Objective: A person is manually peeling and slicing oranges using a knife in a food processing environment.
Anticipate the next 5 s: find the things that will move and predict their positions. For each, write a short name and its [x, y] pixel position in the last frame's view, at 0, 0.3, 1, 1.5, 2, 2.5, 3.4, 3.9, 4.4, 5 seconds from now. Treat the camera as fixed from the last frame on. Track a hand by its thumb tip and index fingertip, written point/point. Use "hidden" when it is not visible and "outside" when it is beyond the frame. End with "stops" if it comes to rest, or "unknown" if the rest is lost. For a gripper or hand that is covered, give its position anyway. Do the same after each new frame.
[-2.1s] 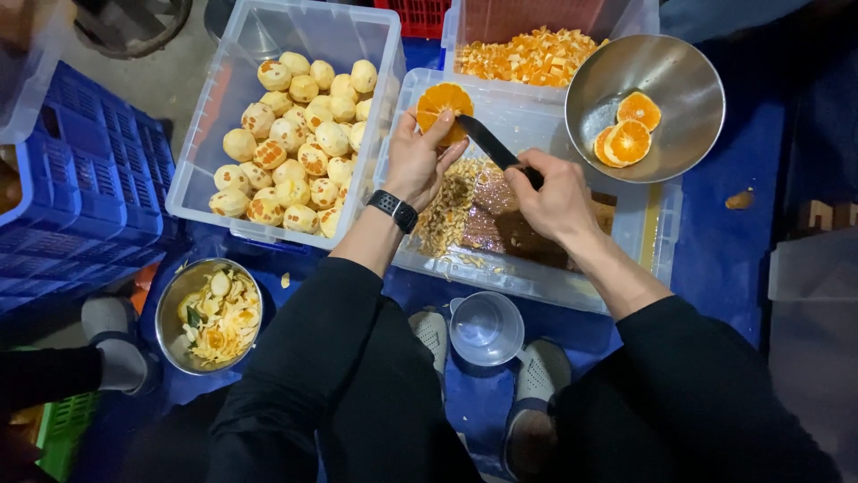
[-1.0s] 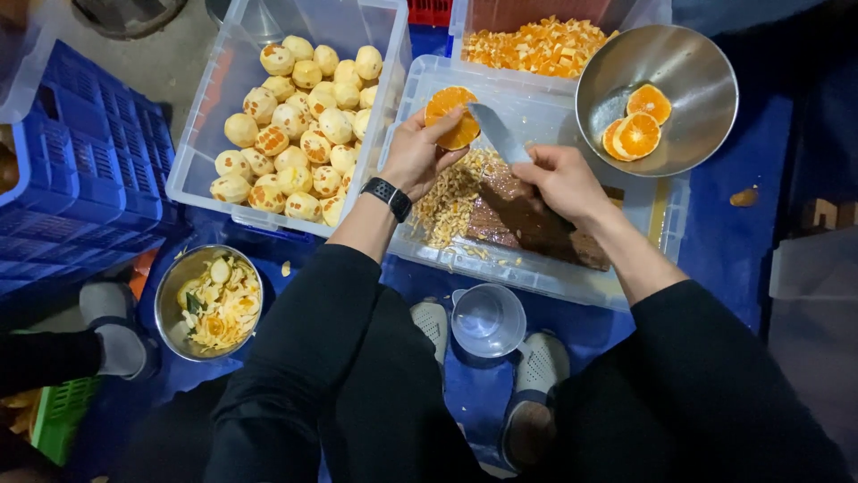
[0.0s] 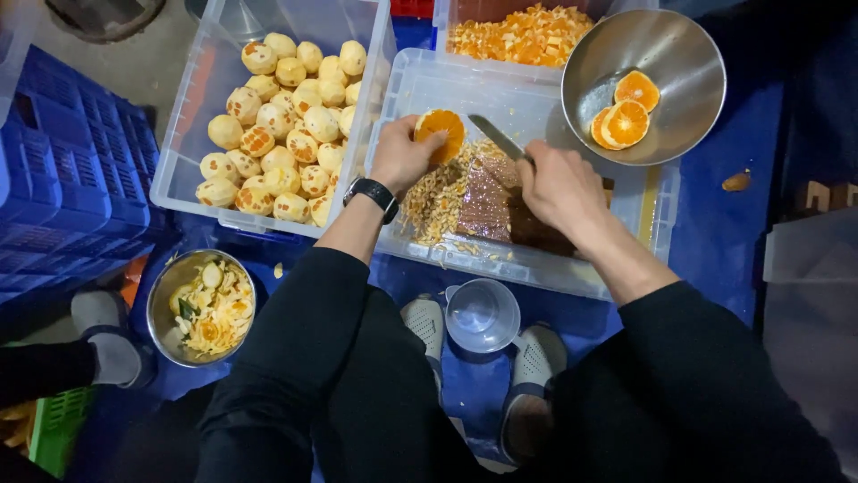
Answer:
black-handled knife: [517, 153] [512, 155] [512, 165] [501, 165] [506, 167] [514, 177] [538, 183] [535, 171] [525, 139] [513, 162]
round orange slice: [440, 136] [437, 133] [442, 123] [444, 122] [436, 124] [448, 122] [455, 134] [479, 123] [461, 148] [435, 128]
left hand: [450, 131]/[442, 127] [446, 128]/[440, 125] [449, 118]/[444, 115] [448, 116]/[443, 116] [437, 111]/[428, 131] [447, 113]/[435, 133] [456, 138]/[456, 121] [480, 144]/[466, 101] [469, 140]/[458, 130] [438, 117]/[424, 110]
right hand: [522, 167]/[526, 171] [522, 161]/[524, 171] [515, 166]/[517, 190] [502, 165]/[505, 190] [510, 174]/[511, 167] [511, 187]/[521, 172] [544, 194]/[545, 203] [528, 168]/[527, 183] [531, 153]/[536, 164] [522, 168]/[527, 181]

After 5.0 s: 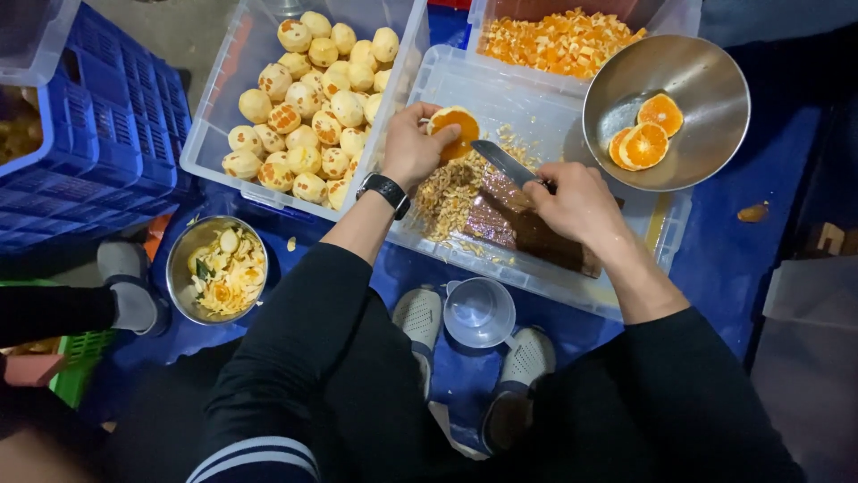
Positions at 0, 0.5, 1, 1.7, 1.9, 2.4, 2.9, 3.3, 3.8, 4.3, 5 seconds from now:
black-handled knife: [523, 177] [516, 179] [514, 178] [515, 181] [517, 182] [505, 179] [502, 178] [518, 170] [513, 177] [513, 175] [512, 168]
round orange slice: [453, 133] [457, 130] [451, 126] [457, 125] [456, 127] [453, 114] [460, 120] [444, 128] [446, 124] [445, 121] [452, 127]
left hand: [457, 123]/[445, 114] [462, 123]/[449, 116] [449, 118]/[435, 109] [463, 126]/[444, 107] [463, 127]/[446, 107] [457, 114]/[438, 101] [463, 112]/[448, 108] [459, 118]/[432, 109] [444, 109]/[437, 100] [443, 108]/[436, 99] [457, 128]/[437, 107]
right hand: [531, 184]/[534, 197] [519, 184]/[522, 193] [521, 185]/[526, 199] [516, 188]/[523, 209] [516, 185]/[524, 206] [501, 184]/[505, 201] [498, 178]/[493, 188] [511, 173]/[522, 196] [521, 184]/[521, 180] stops

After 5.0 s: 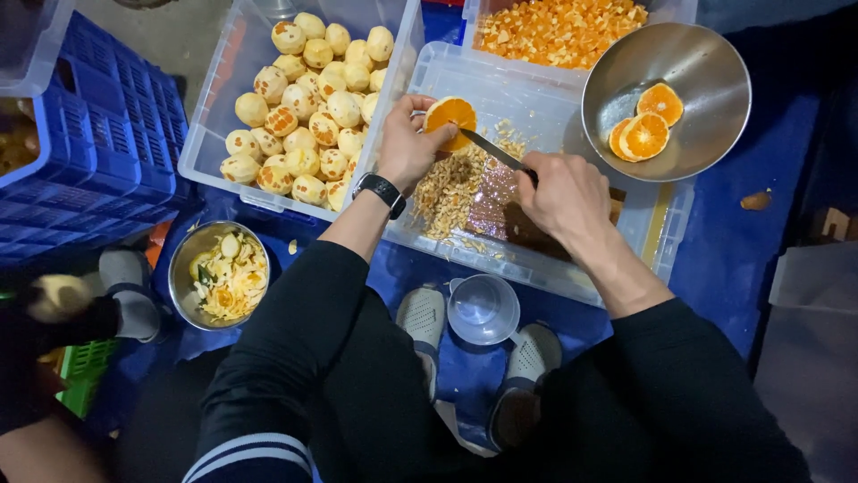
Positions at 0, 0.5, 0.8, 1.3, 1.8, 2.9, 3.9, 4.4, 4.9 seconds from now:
black-handled knife: [512, 162] [514, 159] [514, 163] [513, 179] [526, 160] [505, 177] [494, 180] [493, 181] [507, 169]
left hand: [455, 124]/[434, 103] [452, 118]/[434, 98] [459, 125]/[445, 106] [459, 115]/[437, 105] [444, 111]/[428, 102] stops
right hand: [522, 175]/[525, 178] [525, 176]/[530, 177] [515, 176]/[523, 178] [501, 185]/[511, 202] [513, 164]/[522, 181] [506, 183]/[514, 201] [493, 188]/[499, 212] [491, 181]/[495, 195] [508, 178]/[514, 196]

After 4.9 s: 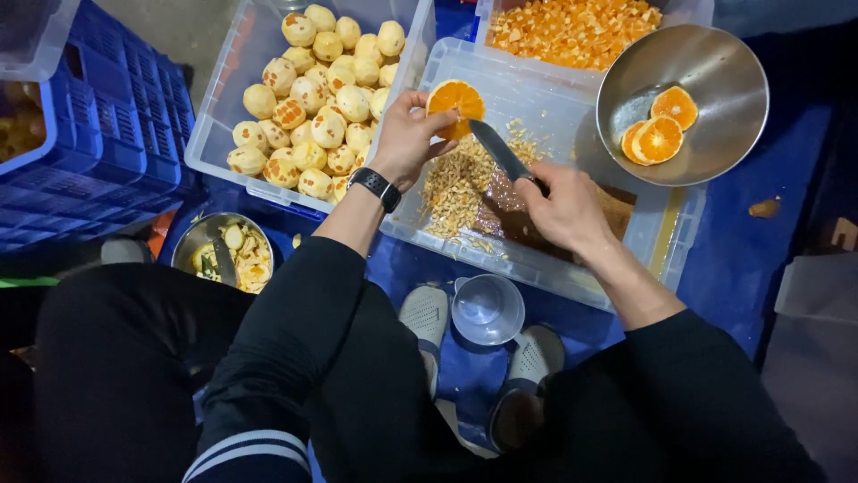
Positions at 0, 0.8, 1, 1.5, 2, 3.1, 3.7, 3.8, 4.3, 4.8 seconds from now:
black-handled knife: [517, 169] [506, 183] [518, 174] [542, 200] [552, 200] [595, 186] [618, 213] [623, 221] [602, 230] [600, 228]
round orange slice: [454, 109] [459, 103] [458, 112] [443, 112] [444, 114] [464, 19] [500, 60] [512, 68] [499, 69] [461, 74]
left hand: [457, 112]/[438, 102] [460, 106]/[439, 101] [461, 112]/[445, 102] [442, 110]/[435, 105] [445, 114]/[435, 99] [471, 20]/[449, 2] [509, 78]/[493, 45] [517, 86]/[493, 72] [500, 95]/[489, 55] [487, 80]/[477, 31]
right hand: [519, 178]/[524, 197] [502, 184]/[498, 197] [515, 177]/[510, 184] [552, 212]/[550, 203] [571, 210]/[578, 190] [604, 237]/[606, 229] [581, 261]/[616, 242] [575, 258]/[621, 244] [582, 265]/[611, 252] [586, 261]/[603, 238]

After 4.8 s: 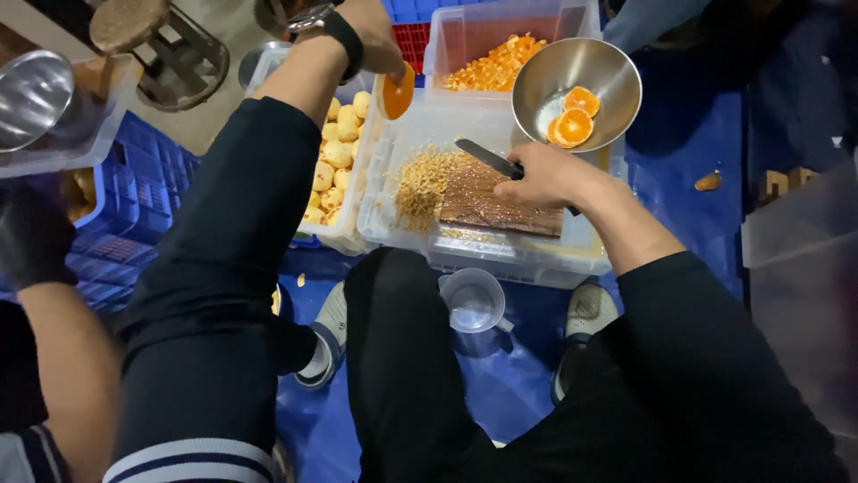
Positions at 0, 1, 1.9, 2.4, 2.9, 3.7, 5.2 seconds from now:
black-handled knife: [507, 166] [590, 141] [542, 192] [446, 233] [470, 186] [490, 220] [476, 210]
round orange slice: [395, 90] [549, 137] stops
peeled orange: hidden hidden hidden [301, 148] [377, 128] [468, 194] [470, 196]
left hand: [404, 81]/[393, 53] [488, 111]/[482, 100] [347, 188]/[337, 166] [318, 158]/[296, 140] [401, 129]/[371, 115] [474, 194]/[458, 176] [473, 190]/[461, 177]
right hand: [500, 190]/[515, 178] [579, 171]/[595, 167] [538, 212]/[542, 207] [441, 248]/[450, 245] [462, 209]/[472, 200] [488, 230]/[493, 221] [475, 220]/[477, 246]

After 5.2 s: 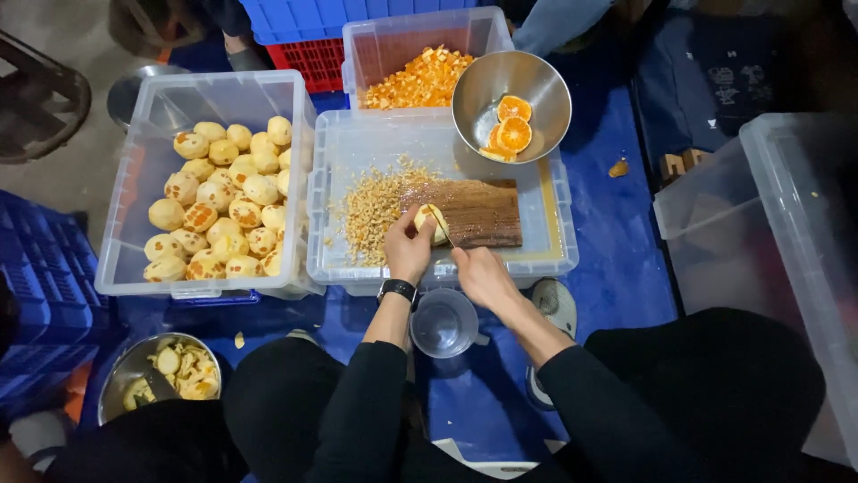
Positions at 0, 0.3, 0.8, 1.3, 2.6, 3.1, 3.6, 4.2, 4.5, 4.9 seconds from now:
black-handled knife: [448, 240] [448, 238] [478, 269] [451, 254] [443, 244] [446, 248] [457, 265] [450, 249] [444, 255] [433, 240]
right hand: [451, 252]/[454, 276] [448, 252]/[455, 272] [479, 269]/[479, 304] [458, 267]/[459, 294] [449, 249]/[451, 273] [443, 255]/[451, 274] [462, 280]/[469, 302] [454, 264]/[454, 288] [449, 267]/[451, 292] [434, 244]/[436, 275]

